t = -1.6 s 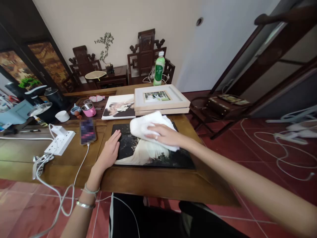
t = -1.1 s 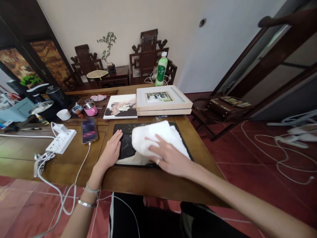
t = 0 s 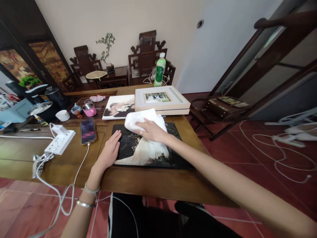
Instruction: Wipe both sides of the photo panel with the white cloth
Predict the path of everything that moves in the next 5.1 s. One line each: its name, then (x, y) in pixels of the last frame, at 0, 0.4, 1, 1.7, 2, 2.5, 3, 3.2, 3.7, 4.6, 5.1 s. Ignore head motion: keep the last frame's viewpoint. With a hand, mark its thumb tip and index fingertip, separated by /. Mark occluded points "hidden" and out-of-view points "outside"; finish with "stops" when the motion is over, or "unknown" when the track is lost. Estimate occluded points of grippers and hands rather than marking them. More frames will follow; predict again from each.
white cloth: (145, 123) (149, 168) (139, 124) (140, 156) (154, 145) (128, 125) (171, 123) (172, 127) (183, 169) (175, 141) (171, 144)
left hand: (120, 142)/(124, 133) (120, 142)/(124, 133) (120, 142)/(124, 133) (114, 137)/(118, 128) (121, 141)/(124, 134) (122, 143)/(125, 136) stops
right hand: (135, 130)/(133, 130) (145, 197)/(139, 192) (132, 129)/(127, 126) (144, 180)/(127, 183) (162, 165)/(151, 168) (119, 128)/(115, 128) (166, 125)/(161, 125) (167, 135)/(164, 136) (198, 201)/(189, 205) (176, 161)/(170, 164) (176, 163)/(172, 166)

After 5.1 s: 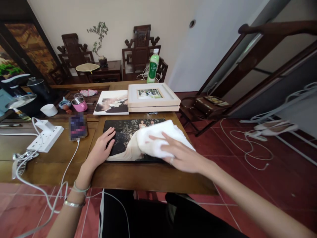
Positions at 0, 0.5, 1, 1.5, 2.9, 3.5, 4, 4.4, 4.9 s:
white cloth: (162, 139) (157, 123) (161, 157) (150, 120) (144, 131) (142, 144) (136, 127) (143, 173) (137, 132)
right hand: (166, 158)/(163, 161) (151, 133)/(145, 132) (163, 180)/(152, 180) (143, 126)/(141, 127) (138, 145)/(130, 140) (139, 167)/(129, 162) (131, 140)/(124, 137) (144, 208)/(131, 202) (132, 141)/(129, 142)

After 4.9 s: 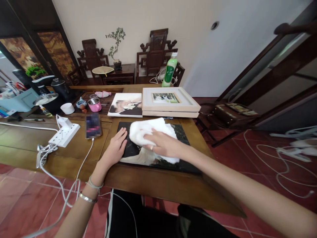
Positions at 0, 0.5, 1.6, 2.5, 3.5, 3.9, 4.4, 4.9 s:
white cloth: (153, 136) (145, 153) (201, 154) (294, 117) (235, 150) (194, 149) stops
wedding photo panel with white back and stand: (155, 146) (155, 147) (151, 146) (208, 124) (152, 147) (147, 145) (149, 142) (150, 142)
left hand: (127, 140)/(130, 132) (119, 135)/(123, 124) (116, 133)/(115, 127) (142, 141)/(144, 131) (119, 140)/(121, 139) (119, 135)/(121, 137) (128, 141)/(119, 138) (126, 142)/(120, 134)
right hand: (147, 145)/(143, 145) (144, 178)/(131, 178) (188, 166)/(182, 166) (216, 143)/(236, 154) (236, 168)/(252, 185) (199, 166)/(190, 176) (195, 166)/(183, 171) (195, 167)/(184, 172)

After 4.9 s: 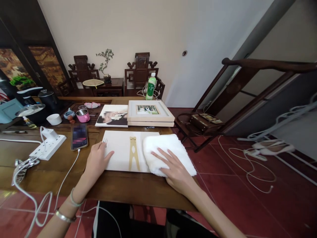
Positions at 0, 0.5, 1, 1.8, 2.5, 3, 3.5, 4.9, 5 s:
white cloth: (167, 154) (158, 141) (155, 137) (152, 137) (166, 175) (144, 135) (146, 167) (136, 161) (137, 156)
left hand: (111, 152)/(106, 144) (111, 150)/(113, 141) stops
right hand: (170, 171)/(162, 177) (162, 156)/(149, 154) (156, 151)/(144, 148) (156, 147)/(145, 144) (179, 199)/(160, 200) (143, 146)/(132, 142) (153, 191)/(134, 189) (153, 186)/(133, 185) (148, 175)/(131, 172)

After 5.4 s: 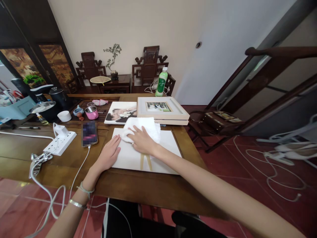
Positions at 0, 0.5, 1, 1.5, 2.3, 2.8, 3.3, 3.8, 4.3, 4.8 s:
white cloth: (141, 130) (146, 165) (135, 136) (150, 161) (138, 127) (172, 133) (186, 181) (169, 131) (177, 162) (167, 141)
left hand: (120, 148)/(123, 138) (119, 148)/(122, 138) (116, 142)/(118, 132) (121, 146)/(123, 137) stops
right hand: (135, 143)/(126, 137) (147, 188)/(130, 184) (130, 154)/(121, 149) (163, 185)/(146, 183) (130, 129)/(126, 127) (167, 141)/(162, 140) (205, 209)/(184, 207) (163, 134)/(158, 130) (186, 185)/(171, 185) (164, 149)/(155, 143)

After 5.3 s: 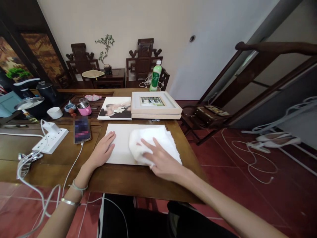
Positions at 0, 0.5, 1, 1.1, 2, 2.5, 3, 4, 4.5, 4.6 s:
white cloth: (154, 145) (151, 146) (150, 127) (158, 129) (142, 126) (144, 159) (140, 127) (138, 126) (138, 148) (140, 164)
wedding photo panel with white back and stand: (139, 144) (138, 144) (139, 145) (139, 145) (139, 144) (143, 152) (140, 145) stops
right hand: (154, 164)/(139, 158) (155, 162)/(140, 158) (147, 130)/(139, 128) (152, 130)/(146, 127) (140, 135)/(132, 132) (144, 184)/(131, 178) (137, 138)/(128, 134) (131, 127)/(126, 128) (136, 169)/(124, 162) (139, 187)/(125, 179)

